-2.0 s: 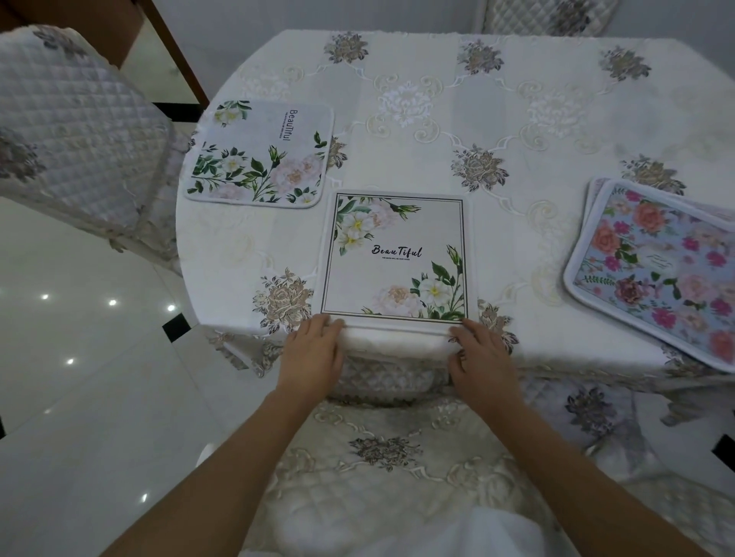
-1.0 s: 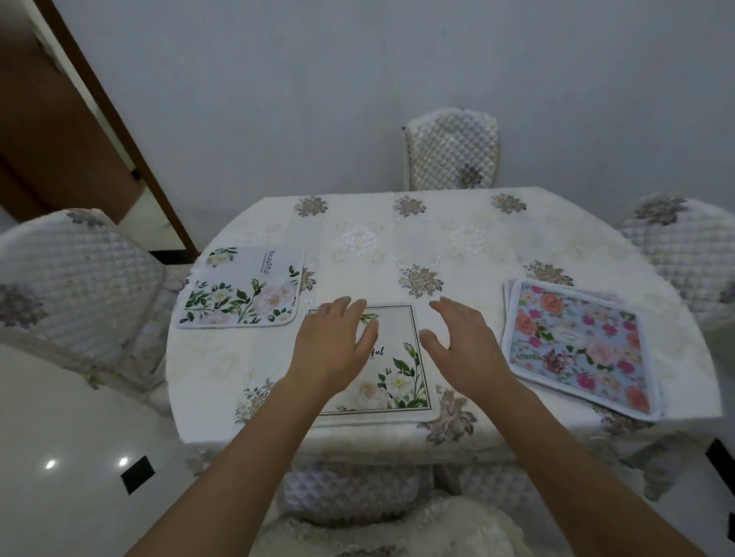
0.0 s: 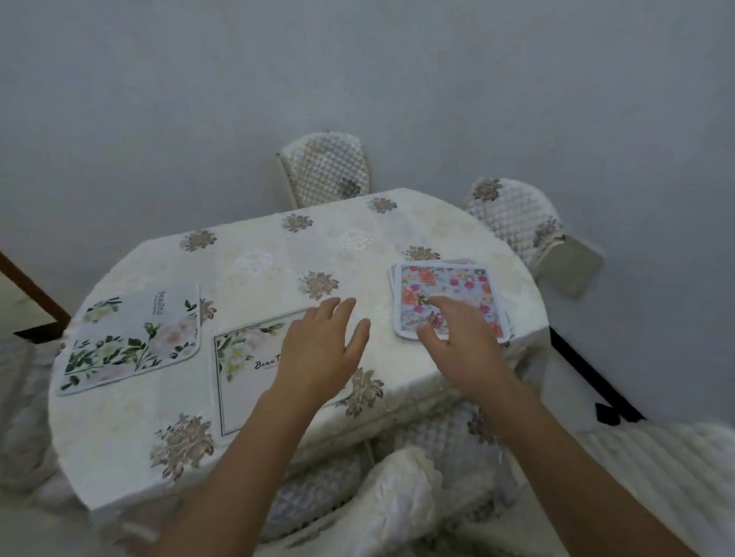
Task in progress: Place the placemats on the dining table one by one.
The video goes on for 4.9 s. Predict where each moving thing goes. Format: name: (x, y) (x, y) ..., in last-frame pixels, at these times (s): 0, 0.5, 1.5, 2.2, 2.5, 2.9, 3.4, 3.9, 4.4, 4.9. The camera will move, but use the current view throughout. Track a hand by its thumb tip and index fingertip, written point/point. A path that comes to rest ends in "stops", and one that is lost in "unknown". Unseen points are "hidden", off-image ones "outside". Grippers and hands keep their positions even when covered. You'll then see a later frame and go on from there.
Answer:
left hand: (362, 320)/(351, 295) (456, 346)/(439, 317) outside outside (733, 257)/(681, 252) (711, 245)/(659, 242) (654, 245)/(610, 241) (584, 218)/(554, 219) (555, 221)/(530, 229) (484, 259)/(466, 268)
right hand: (420, 321)/(429, 294) (517, 359)/(526, 325) outside outside outside (714, 233)/(684, 217) (669, 233)/(641, 217) (597, 210)/(574, 202) (571, 202)/(546, 204) (506, 238)/(485, 234)

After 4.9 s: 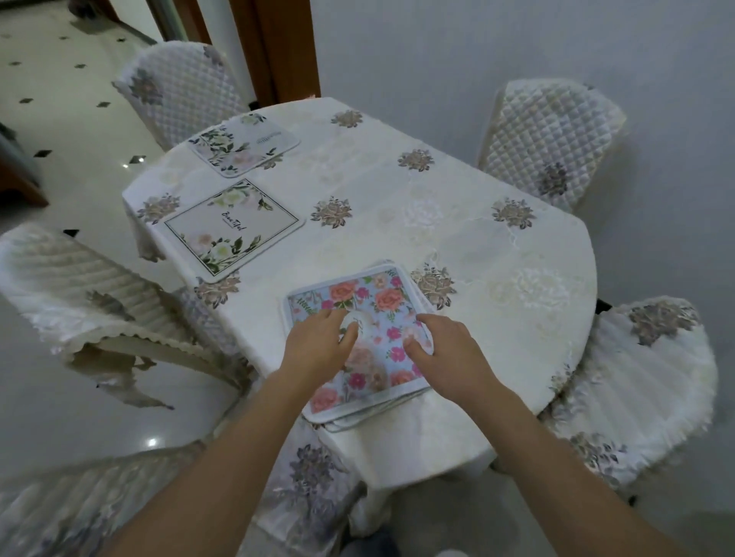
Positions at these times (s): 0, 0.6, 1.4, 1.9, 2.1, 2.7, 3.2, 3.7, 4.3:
blue placemat with pink roses: (362, 341) (360, 342) (358, 352) (361, 345) (371, 291) (411, 278) (522, 244) (525, 259) (510, 260)
placemat stack with pink-bordered floral top: (373, 356) (365, 347) (371, 345) (369, 339) (372, 289) (407, 276) (513, 245) (516, 258) (517, 255)
left hand: (354, 320)/(345, 309) (338, 310)/(331, 278) (325, 308)/(306, 297) (321, 306)/(319, 308) (325, 278)/(326, 281) (372, 292)/(371, 280) (484, 245)/(479, 237) (483, 285)/(473, 291) (455, 287)/(455, 284)
right hand: (408, 337)/(417, 310) (408, 343)/(432, 312) (413, 368)/(451, 342) (413, 360)/(449, 333) (417, 341)/(454, 333) (470, 298)/(472, 294) (573, 279)/(576, 274) (584, 279)/(596, 288) (567, 283)/(566, 285)

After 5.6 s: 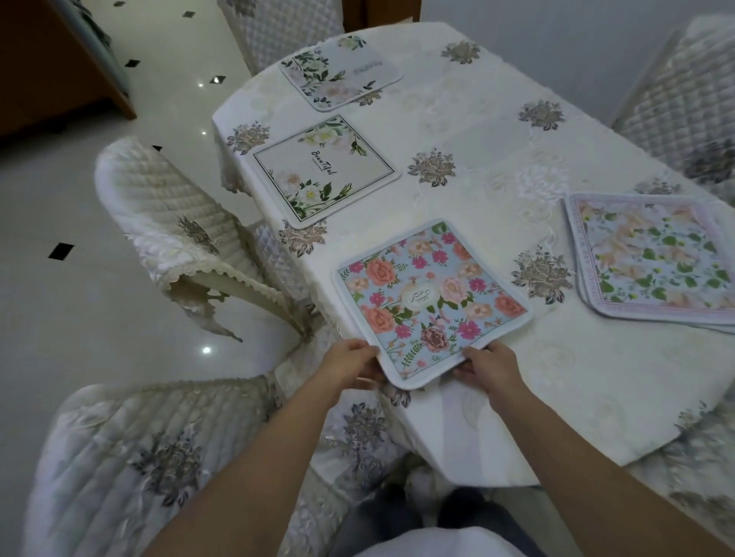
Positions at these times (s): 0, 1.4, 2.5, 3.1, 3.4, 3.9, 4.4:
left hand: (378, 349)/(379, 353) (355, 307)/(345, 301) (452, 266)/(449, 238) (462, 260)/(458, 232) (459, 259)/(459, 232) (431, 262)/(427, 241) (383, 310)/(376, 286)
right hand: (462, 351)/(463, 342) (477, 347)/(483, 341) (464, 280)/(472, 260) (465, 277)/(472, 253) (467, 277)/(473, 252) (503, 297)/(502, 281) (496, 356)/(503, 324)

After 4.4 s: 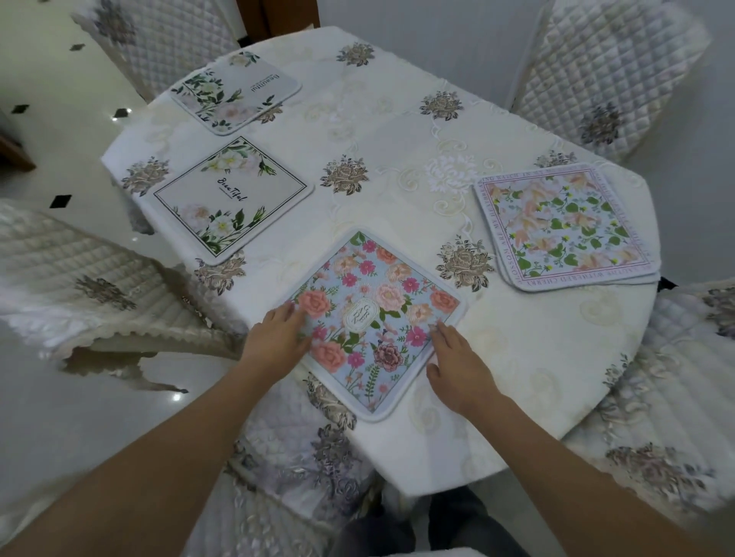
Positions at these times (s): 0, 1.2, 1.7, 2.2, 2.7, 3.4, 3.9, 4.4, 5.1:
left hand: (313, 333)/(304, 309) (289, 365)/(289, 336) (296, 354)/(293, 328) (321, 316)/(318, 299) (351, 278)/(347, 259) (410, 283)/(411, 266) (403, 309)/(394, 315) (461, 274)/(443, 244) (709, 337)/(643, 296)
right hand: (430, 356)/(433, 322) (389, 437)/(371, 409) (403, 404)/(393, 374) (427, 353)/(427, 323) (437, 327)/(437, 298) (421, 305)/(424, 277) (427, 332)/(431, 318) (494, 310)/(508, 276) outside

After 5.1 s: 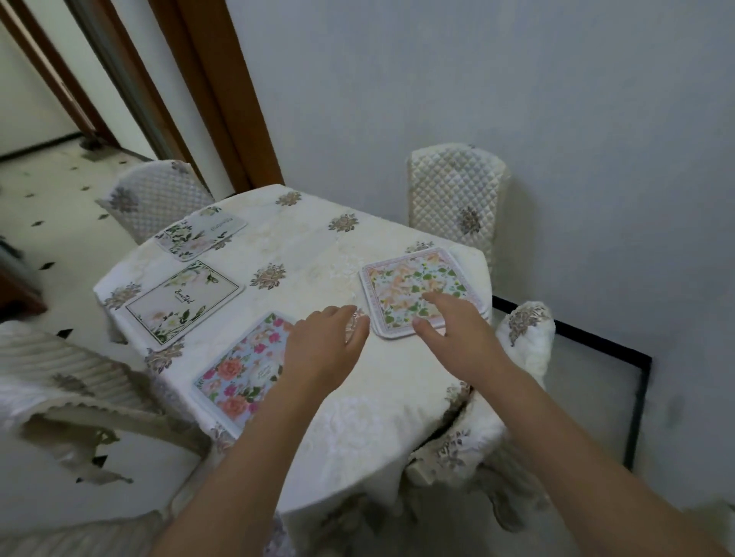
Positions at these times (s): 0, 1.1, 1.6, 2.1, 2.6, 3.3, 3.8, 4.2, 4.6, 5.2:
left hand: (364, 316)/(354, 305) (426, 270)/(408, 258) (394, 270)/(364, 258) (413, 260)/(388, 249) (438, 245)/(411, 241) (441, 245)/(413, 248) (432, 235)/(406, 247) (445, 228)/(422, 240) (440, 245)/(417, 258) (424, 256)/(409, 271)
right hand: (415, 316)/(422, 291) (456, 272)/(460, 250) (417, 261)/(410, 237) (434, 246)/(431, 222) (455, 237)/(440, 218) (462, 236)/(445, 219) (448, 224)/(428, 214) (449, 211)/(426, 206) (451, 226)/(427, 220) (427, 238)/(404, 238)

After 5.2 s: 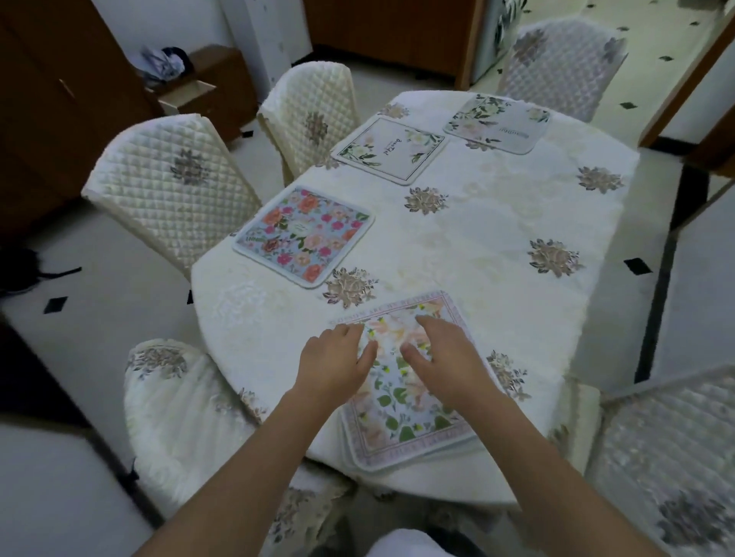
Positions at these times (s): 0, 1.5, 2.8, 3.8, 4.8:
placemat stack with pink-bordered floral top: (411, 379) (417, 379) (444, 281) (458, 254) (458, 252)
left hand: (372, 338)/(360, 324) (354, 401)/(354, 408) (387, 287)/(385, 288) (420, 273)/(410, 261) (421, 275)/(410, 263)
right hand: (404, 339)/(418, 309) (475, 367)/(486, 351) (507, 289)/(513, 295) (510, 254)/(513, 257) (510, 253)/(516, 256)

